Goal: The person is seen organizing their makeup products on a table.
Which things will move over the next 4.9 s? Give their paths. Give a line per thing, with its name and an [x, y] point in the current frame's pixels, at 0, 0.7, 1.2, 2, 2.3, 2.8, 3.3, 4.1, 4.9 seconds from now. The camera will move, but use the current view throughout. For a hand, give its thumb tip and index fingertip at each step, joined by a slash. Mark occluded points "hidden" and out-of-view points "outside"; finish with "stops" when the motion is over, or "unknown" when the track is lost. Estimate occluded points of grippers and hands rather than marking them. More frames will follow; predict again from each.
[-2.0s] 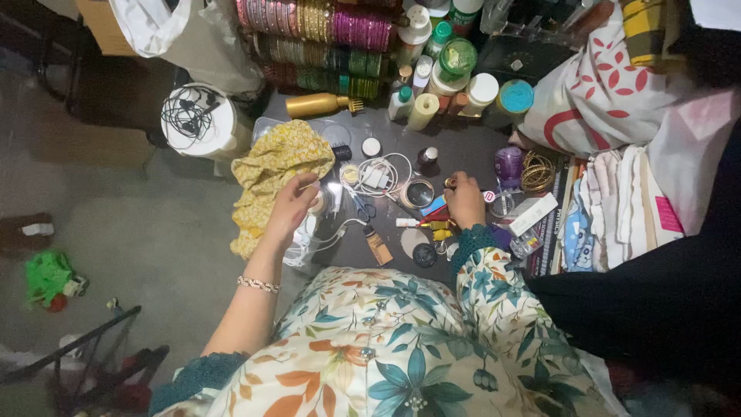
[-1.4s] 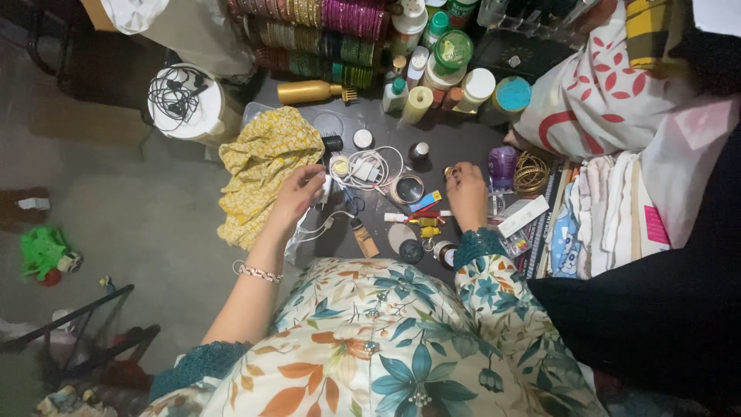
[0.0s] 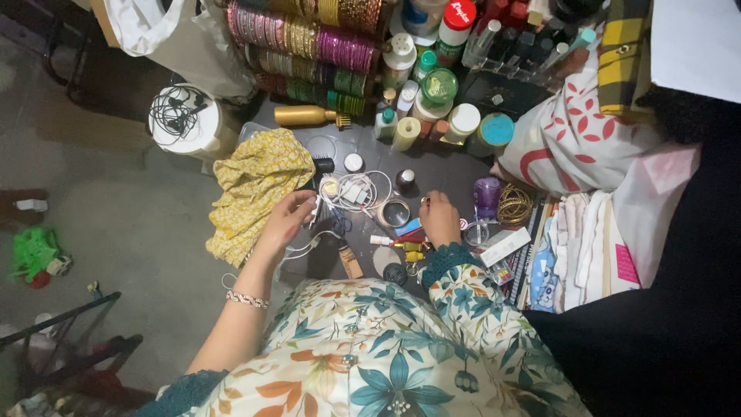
gold-capped lipstick: [425, 200] [423, 196] [454, 124] outside [514, 7] hidden hidden hidden hidden
left hand: [314, 202]/[316, 196] [316, 200]/[318, 194] [317, 192]/[319, 188] [327, 178]/[329, 176] [331, 177]/[333, 174] [329, 171]/[331, 168] [335, 183]/[337, 177] [339, 218]/[342, 211] [299, 218]/[297, 207]
right hand: [424, 202]/[429, 197] [423, 202]/[429, 193] [457, 128]/[463, 122] outside [509, 14]/[515, 5] outside [494, 170]/[495, 160] [457, 228]/[454, 217] [402, 182]/[404, 166]

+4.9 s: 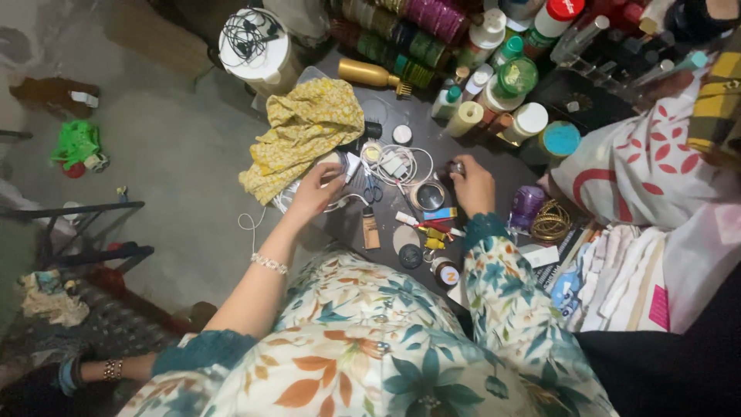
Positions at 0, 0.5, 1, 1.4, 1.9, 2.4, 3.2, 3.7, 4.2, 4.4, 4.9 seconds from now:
yellow floral cloth: [303, 130] [262, 134] [246, 143] [265, 145] [264, 151] [270, 146] [280, 134] [279, 136] [317, 145] [317, 141] [253, 139]
maroon bottle with silver cap: [454, 170] [405, 165] [382, 140] [380, 160] [388, 150] [432, 128] [443, 119] stops
left hand: [343, 181]/[342, 168] [309, 127]/[312, 105] [349, 164]/[359, 125] [353, 171]/[375, 145] [352, 167]/[362, 119] [359, 160]/[363, 127] [357, 165]/[374, 135] [351, 171]/[373, 153] [337, 161]/[351, 128] [306, 127]/[317, 109] [209, 100]/[197, 101]
right hand: [453, 172]/[459, 157] [421, 170]/[425, 159] [377, 150]/[381, 135] [368, 175]/[369, 145] [387, 161]/[398, 143] [428, 124]/[440, 116] [450, 154]/[466, 137] [551, 215]/[555, 212] [545, 276]/[544, 272] [528, 277]/[526, 274] [482, 241]/[497, 231]

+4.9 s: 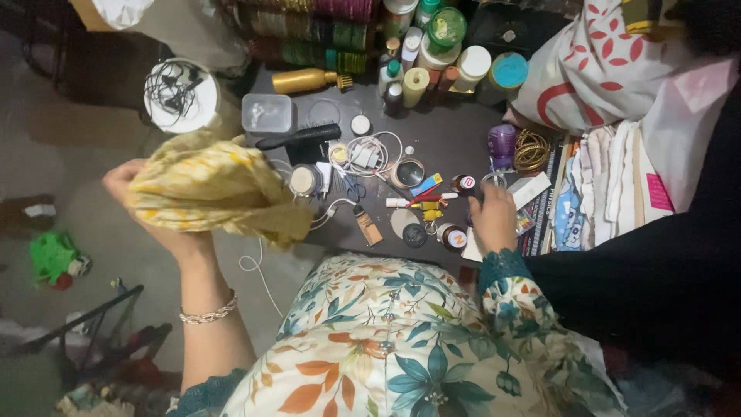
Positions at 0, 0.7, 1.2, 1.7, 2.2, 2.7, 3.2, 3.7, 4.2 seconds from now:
yellow floral cloth: [214, 188] [150, 277] [174, 287] [343, 219] [364, 208] [363, 192] [360, 189] [356, 179] [372, 176]
purple bottle: [479, 214] [488, 217] [496, 218] [461, 200] [423, 191] [405, 174] [460, 109] [453, 102] [453, 102]
left hand: [159, 169]/[150, 174] [87, 323]/[66, 273] [126, 290]/[111, 271] [354, 218]/[364, 203] [406, 210]/[396, 189] [390, 179]/[389, 153] [371, 186]/[374, 158] [362, 182]/[368, 157] [389, 175]/[390, 144]
right hand: [473, 198]/[484, 183] [487, 225]/[504, 205] [491, 225]/[508, 205] [479, 212]/[478, 182] [415, 215]/[423, 177] [401, 194]/[403, 151] [451, 116]/[470, 96] [472, 118]/[486, 102] [488, 161]/[510, 147]

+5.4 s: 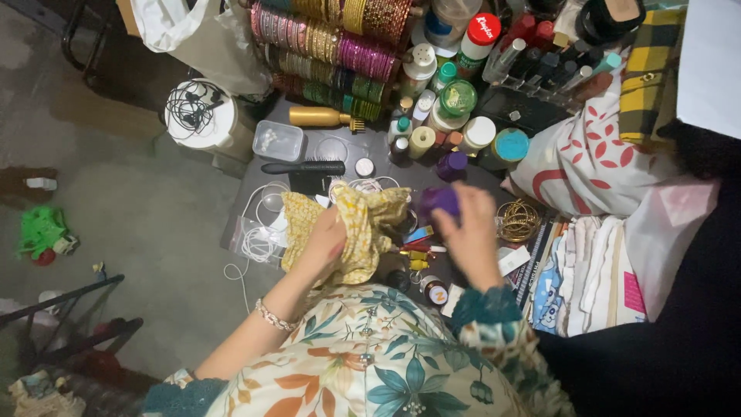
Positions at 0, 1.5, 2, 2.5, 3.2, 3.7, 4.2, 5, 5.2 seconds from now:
yellow floral cloth: [353, 229] [353, 261] [345, 263] [338, 257] [315, 239] [309, 241] [328, 239] [316, 236] [317, 238]
purple bottle: [438, 205] [479, 165] stops
small brown bottle with pink D on cap: hidden [459, 240] [390, 231] [354, 212] [354, 215] [354, 216] [360, 224] [354, 218] [355, 217]
brown bottle with orange N on cap: [434, 291] [434, 291] [433, 293] [432, 296] [387, 232] [375, 221] [418, 158] [424, 158] [424, 158]
left hand: [351, 216]/[365, 213] [364, 252]/[373, 224] [380, 263]/[374, 219] [341, 251]/[340, 211] [351, 241]/[350, 211] [342, 240]/[351, 223] [337, 238]/[344, 222] [335, 233]/[340, 218] [335, 234]/[341, 217]
right hand: [436, 214]/[457, 185] [446, 243]/[456, 232] [389, 243]/[385, 225] [426, 309]/[430, 279] [371, 241]/[384, 220] [359, 231]/[370, 205] [406, 167]/[421, 151] [358, 243]/[349, 219] [358, 241]/[352, 221]

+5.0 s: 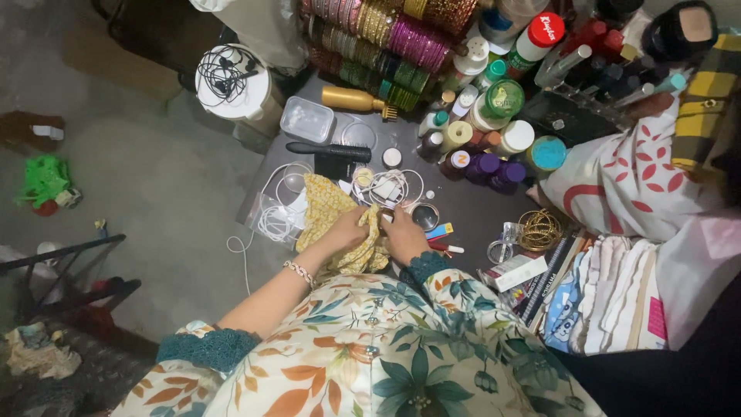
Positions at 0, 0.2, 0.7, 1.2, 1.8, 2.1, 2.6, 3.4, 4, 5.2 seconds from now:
yellow floral cloth: [345, 229] [347, 233] [346, 236] [349, 236] [361, 231] [360, 231] [368, 248] [319, 270] [199, 241] [270, 237]
small brown bottle with pink D on cap: [387, 215] [387, 215] [389, 213] [420, 201] [494, 192] stops
round powder compact with dark lid: [424, 215] [424, 215] [424, 215] [424, 215] [424, 215] [424, 215] [424, 215] [445, 222] [440, 223] [422, 217]
left hand: [365, 228]/[370, 213] [367, 230]/[373, 213] [381, 216]/[388, 208] [368, 219]/[377, 206] [367, 228]/[380, 211] [367, 227]/[379, 208] [372, 241]/[392, 223] [260, 247]/[277, 220] [99, 239]/[124, 200] [309, 225]/[312, 197]
right hand: [387, 242]/[381, 216] [386, 240]/[382, 218] [386, 220]/[386, 202] [409, 208]/[417, 195] [488, 198]/[502, 192] [484, 214]/[497, 207] [444, 229]/[451, 224] [469, 239]/[466, 234] [466, 241]/[463, 238] [425, 232]/[439, 222]

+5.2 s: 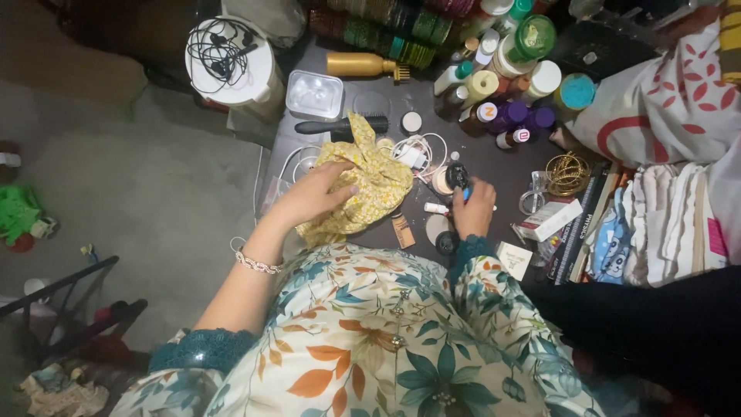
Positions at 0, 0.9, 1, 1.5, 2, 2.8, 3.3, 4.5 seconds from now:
yellow floral cloth: [361, 185] [331, 192] [326, 191] [272, 190] stops
round powder compact with dark lid: [450, 178] [437, 186] [439, 181] [388, 179] [373, 180] [366, 186] [385, 199] [328, 152]
left hand: [355, 191]/[351, 164] [355, 189]/[352, 162] [357, 188]/[354, 166] [382, 169]/[404, 167] [380, 158]/[399, 176] [377, 164]/[388, 173] [401, 211]/[395, 175] [314, 129]/[353, 135]
right hand: [457, 191]/[470, 180] [432, 199]/[451, 166] [432, 190]/[453, 161] [387, 206]/[409, 155] [378, 208]/[397, 157] [368, 214]/[377, 169] [418, 173]/[384, 193] [390, 193]/[409, 169]

